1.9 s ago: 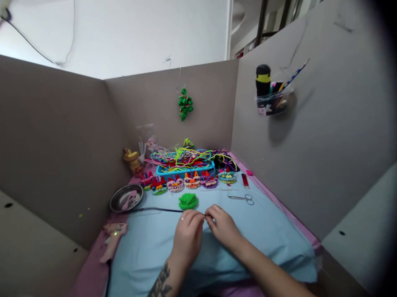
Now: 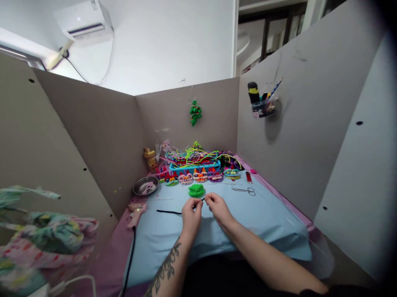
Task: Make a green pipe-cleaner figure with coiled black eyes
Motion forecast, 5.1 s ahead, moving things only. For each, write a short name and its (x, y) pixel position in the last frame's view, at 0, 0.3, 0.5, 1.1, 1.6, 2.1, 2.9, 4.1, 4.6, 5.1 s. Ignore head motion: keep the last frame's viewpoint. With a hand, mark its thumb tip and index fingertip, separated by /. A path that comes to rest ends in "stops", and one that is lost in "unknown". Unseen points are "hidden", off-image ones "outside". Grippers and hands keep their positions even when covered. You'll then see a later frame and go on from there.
black pipe cleaner: (178, 213) (179, 215) (176, 218) (178, 221) (177, 225) (175, 221) (178, 227) (176, 227) (175, 231) (173, 231)
left hand: (200, 202)/(202, 204) (201, 204)/(203, 206) (199, 205)/(201, 207) (202, 208)/(205, 211) (201, 208)/(203, 211) (200, 210)/(203, 212) (202, 208)/(203, 210) (199, 211)/(200, 214) (200, 208)/(198, 212) (197, 209)/(198, 211)
right hand: (205, 196)/(205, 201) (203, 194)/(200, 201) (202, 199)/(202, 201) (208, 204)/(208, 207) (206, 206)/(205, 206) (206, 210)/(205, 211) (203, 206)/(204, 209) (207, 214)/(205, 215) (203, 208)/(203, 210) (205, 210)/(204, 212)

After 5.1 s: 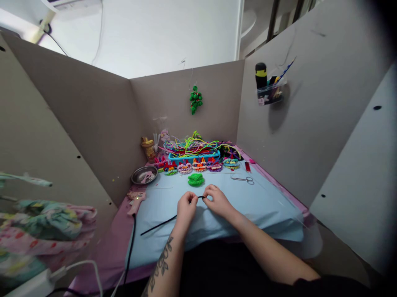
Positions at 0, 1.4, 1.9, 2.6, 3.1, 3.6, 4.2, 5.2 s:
black pipe cleaner: (172, 218) (173, 226) (201, 195) (199, 193) (174, 215) (180, 223) (171, 229) (177, 227)
right hand: (204, 199)/(203, 200) (202, 196)/(203, 200) (204, 193)/(205, 197) (202, 193)/(198, 191) (204, 191)/(204, 193) unknown

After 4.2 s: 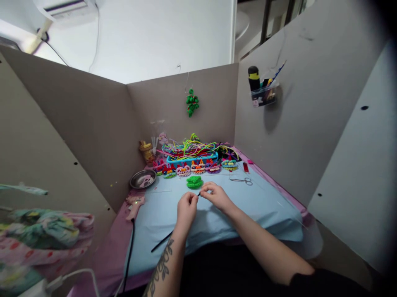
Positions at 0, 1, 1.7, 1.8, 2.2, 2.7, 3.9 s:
black pipe cleaner: (171, 233) (176, 230) (173, 225) (173, 220) (175, 223) (176, 225) (171, 229)

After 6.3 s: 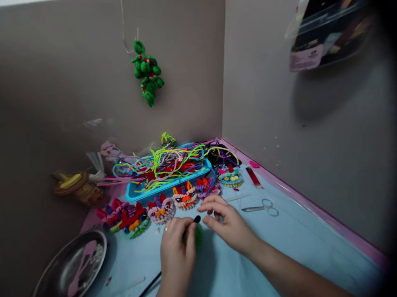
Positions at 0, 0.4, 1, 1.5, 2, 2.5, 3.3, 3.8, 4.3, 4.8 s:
black pipe cleaner: (159, 275) (158, 275) (166, 293) (161, 280) (148, 283) (150, 287) (152, 287) (154, 289) (157, 278) (156, 267)
small silver scissors: (262, 208) (262, 208) (262, 208) (262, 208) (262, 208) (264, 211) (262, 215) (251, 255) (216, 263) (214, 261)
left hand: (194, 224)/(196, 227) (195, 232)/(197, 233) (200, 233)/(202, 235) (197, 238)/(201, 237) (185, 231)/(187, 231) (181, 230)/(186, 232) (183, 231)/(187, 233) (186, 233)/(190, 235) (192, 236)/(196, 237) (193, 236)/(197, 238)
right hand: (203, 217)/(198, 213) (200, 222)/(202, 228) (204, 218)/(202, 219) (202, 223)/(205, 230) (267, 201)/(265, 207) (277, 204)/(271, 208) (275, 218)/(271, 221) (249, 272)/(255, 275) (220, 290)/(223, 295) (214, 281)/(225, 281)

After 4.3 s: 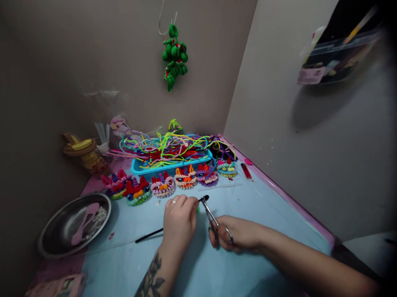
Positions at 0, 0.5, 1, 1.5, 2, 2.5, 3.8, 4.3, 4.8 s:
black pipe cleaner: (162, 230) (162, 223) (169, 223) (146, 220) (135, 232) (137, 229) (143, 228) (142, 228) (147, 220)
small silver scissors: (214, 221) (213, 219) (225, 223) (246, 201) (240, 190) stops
left hand: (194, 203)/(197, 205) (195, 203)/(198, 206) (200, 204)/(204, 208) (180, 196)/(180, 195) (165, 196)/(163, 195) (168, 193)/(165, 192) (182, 193)/(182, 189) (185, 195)/(184, 192) (192, 195)/(190, 197)
right hand: (215, 241)/(215, 245) (211, 234)/(218, 237) (223, 228)/(229, 241) (244, 209)/(241, 210) (247, 193)/(242, 193) (266, 220)/(262, 217) (266, 210)/(263, 211) (251, 203)/(252, 205) (210, 185)/(208, 185)

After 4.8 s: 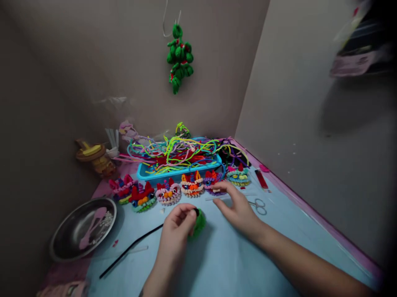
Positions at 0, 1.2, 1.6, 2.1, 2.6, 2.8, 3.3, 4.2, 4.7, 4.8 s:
black pipe cleaner: (146, 234) (157, 225) stops
left hand: (195, 209)/(194, 209) (207, 217)/(202, 213) (208, 220)/(203, 212) (205, 216)/(206, 226) (207, 216)/(207, 227) (207, 215)/(207, 227) (206, 216)/(205, 230) (206, 217)/(207, 226) (211, 217)/(211, 221) (211, 218)/(211, 225)
right hand: (216, 197)/(214, 196) (214, 221)/(209, 218) (213, 215)/(215, 221) (214, 220)/(211, 214) (213, 222)/(210, 220) (213, 222)/(208, 220) (212, 223)/(209, 214) (214, 217)/(212, 215) (213, 213)/(217, 220) (212, 216)/(216, 222)

